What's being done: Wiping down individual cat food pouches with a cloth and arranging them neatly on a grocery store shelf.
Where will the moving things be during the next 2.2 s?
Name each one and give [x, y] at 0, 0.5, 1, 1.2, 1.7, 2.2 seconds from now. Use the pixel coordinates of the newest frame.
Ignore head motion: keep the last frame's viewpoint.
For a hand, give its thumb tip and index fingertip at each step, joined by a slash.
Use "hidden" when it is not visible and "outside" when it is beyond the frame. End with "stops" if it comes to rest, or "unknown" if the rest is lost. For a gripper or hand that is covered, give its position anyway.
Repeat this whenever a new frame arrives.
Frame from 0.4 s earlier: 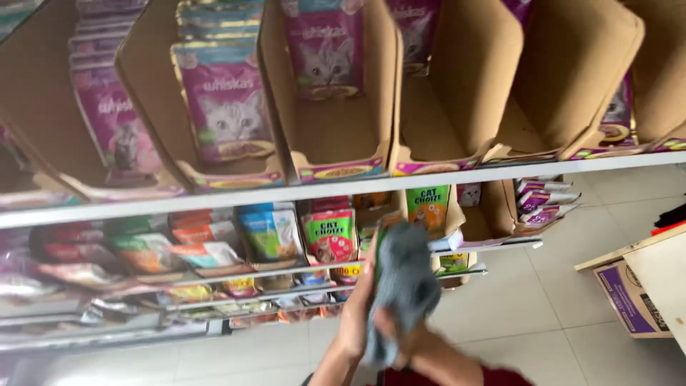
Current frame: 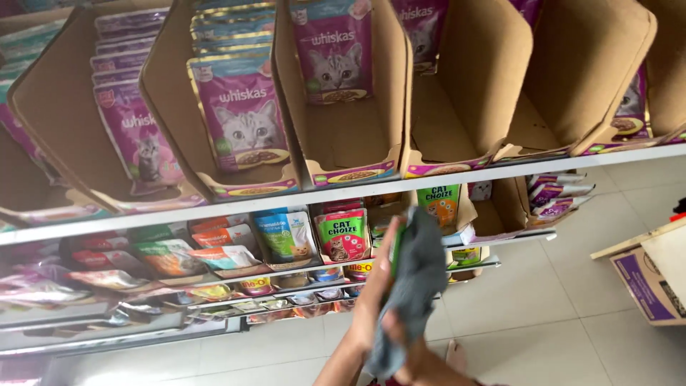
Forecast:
grey-blue cloth: [414, 281] [431, 282] [423, 259] [400, 277] [455, 267] [433, 312]
green and orange Cat Choize pouch: [397, 252] [409, 273] [396, 279] [379, 224] [404, 274] [413, 257]
left hand: [386, 261]/[398, 222] [400, 287]/[408, 236] [390, 271]/[400, 227] [361, 240]/[384, 220] [407, 289]/[412, 243] [402, 263]/[390, 221]
right hand: [391, 319]/[391, 280] [423, 276]/[415, 247] [416, 256]/[406, 231] [368, 312]/[370, 278] [447, 225]/[423, 212] [442, 263]/[407, 247]

